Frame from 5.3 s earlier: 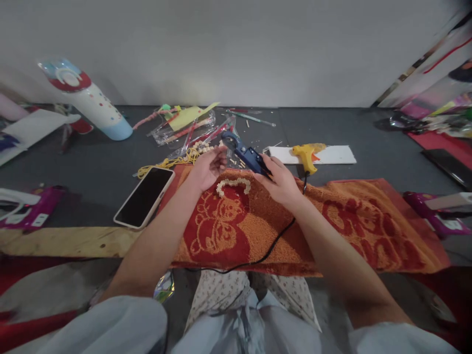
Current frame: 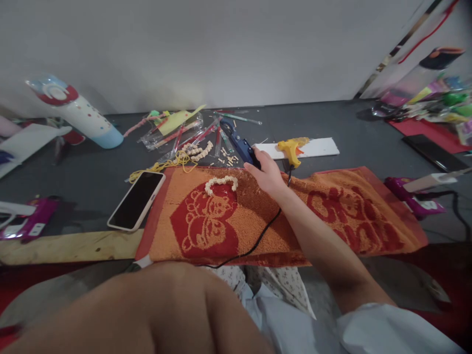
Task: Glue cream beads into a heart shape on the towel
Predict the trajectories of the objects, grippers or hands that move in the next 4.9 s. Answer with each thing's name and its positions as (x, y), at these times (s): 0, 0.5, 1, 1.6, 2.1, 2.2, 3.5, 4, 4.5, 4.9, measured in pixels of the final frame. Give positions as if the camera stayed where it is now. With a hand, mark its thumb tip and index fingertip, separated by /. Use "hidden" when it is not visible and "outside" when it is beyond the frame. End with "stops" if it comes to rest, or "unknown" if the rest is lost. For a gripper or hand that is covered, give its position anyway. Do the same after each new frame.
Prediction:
dark blue cutting pliers: (240, 146) (240, 145) (241, 145) (238, 148) (234, 152) (232, 153) (227, 159) (227, 158) (230, 157) (239, 152)
right hand: (245, 164)/(246, 150) (245, 164)/(246, 151) (245, 164)/(246, 151) (245, 166)/(244, 153) (241, 170)/(241, 155) (241, 171)/(241, 155) (236, 177)/(235, 159) (239, 174)/(235, 158) (243, 171)/(239, 158) (239, 168)/(244, 158)

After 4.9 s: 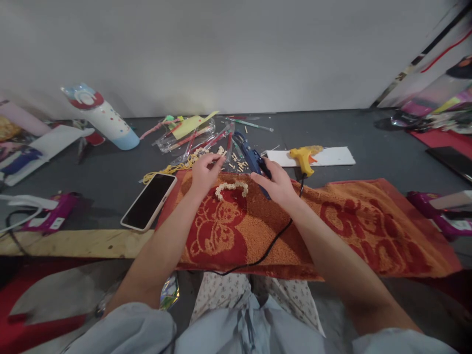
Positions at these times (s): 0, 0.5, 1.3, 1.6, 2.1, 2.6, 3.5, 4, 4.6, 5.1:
dark blue cutting pliers: (251, 157) (240, 164) (239, 163) (241, 162) (254, 156) (248, 163) (266, 156) stops
thin wooden stick: (221, 157) hidden hidden (219, 159) (218, 156) (218, 156) (220, 159) (220, 165) stops
left hand: (224, 157)/(223, 160) (223, 158)/(222, 161) (223, 157)/(223, 162) (223, 157)/(223, 162) (219, 153)/(222, 160) (221, 154)/(220, 166) (223, 159)/(224, 164) (218, 168)/(216, 173) stops
right hand: (251, 173)/(255, 164) (243, 184)/(245, 167) (250, 180)/(245, 166) (252, 177)/(248, 166) (255, 171)/(258, 168) (249, 177)/(254, 176) (275, 154)/(262, 171) (273, 153)/(261, 166) (273, 154)/(263, 168) (271, 154)/(264, 163)

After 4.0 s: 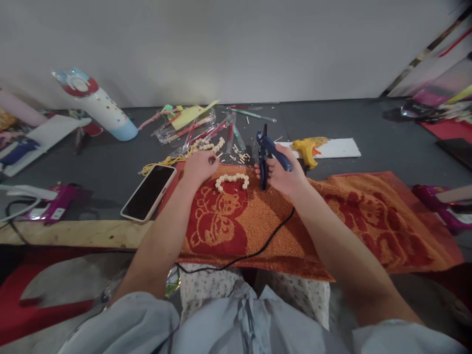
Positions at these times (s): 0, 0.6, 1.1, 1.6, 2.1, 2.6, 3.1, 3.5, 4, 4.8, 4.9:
thin wooden stick: (220, 156) (222, 159) (221, 159) (221, 160) (216, 153) (221, 208) (221, 201) (216, 190) stops
left hand: (217, 159)/(215, 165) (221, 163)/(217, 171) (219, 162)/(216, 167) (219, 162)/(217, 167) (213, 158)/(210, 168) (218, 211)/(211, 211) (218, 206)/(218, 210) (216, 194)/(216, 193) stops
right hand: (275, 144)/(262, 157) (275, 145)/(265, 160) (273, 145)/(266, 154) (260, 152)/(259, 159) stops

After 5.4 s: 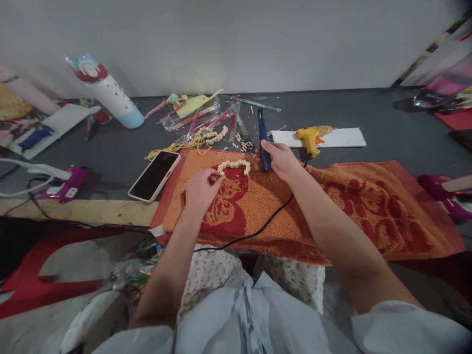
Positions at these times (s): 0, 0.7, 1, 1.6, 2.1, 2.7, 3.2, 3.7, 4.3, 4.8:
thin wooden stick: (221, 176) (219, 176) (220, 178) (221, 179) (244, 179) (250, 182) (252, 183) (252, 182) (242, 175) (243, 175)
left hand: (223, 178)/(219, 177) (218, 179)/(217, 178) (218, 181)/(217, 180) (220, 182)/(220, 181) (243, 184)/(243, 184) (249, 186)/(248, 188) (251, 188)/(249, 189) (250, 187)/(248, 189) (242, 176)/(242, 179) (243, 176)/(243, 177)

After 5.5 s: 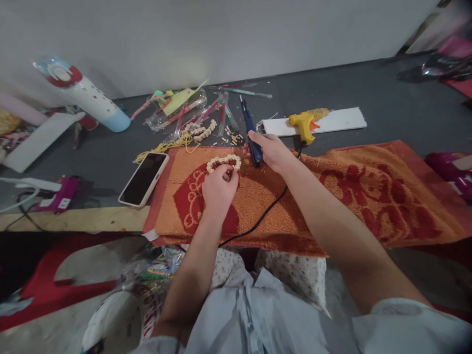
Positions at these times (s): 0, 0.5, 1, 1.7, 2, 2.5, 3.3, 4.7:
dark blue cutting pliers: (251, 128) (248, 127) (246, 125) (239, 131) (236, 131) (237, 134) (250, 120) (257, 121)
thin wooden stick: (235, 169) (212, 147) (197, 135) (209, 129) (217, 123) (165, 115) (204, 129) (206, 131)
left hand: (234, 172)/(234, 174) (216, 152)/(213, 151) (204, 135)/(202, 137) (212, 129)/(213, 133) (221, 122)/(221, 127) (168, 115)/(173, 116) (204, 132)/(206, 132) (205, 135)/(207, 134)
right hand: (245, 129)/(247, 142) (243, 129)/(247, 142) (245, 128)/(246, 141) (246, 131)/(237, 142) (243, 133)/(238, 146) (243, 135)/(239, 147) (264, 109)/(245, 134) (265, 113)/(252, 128)

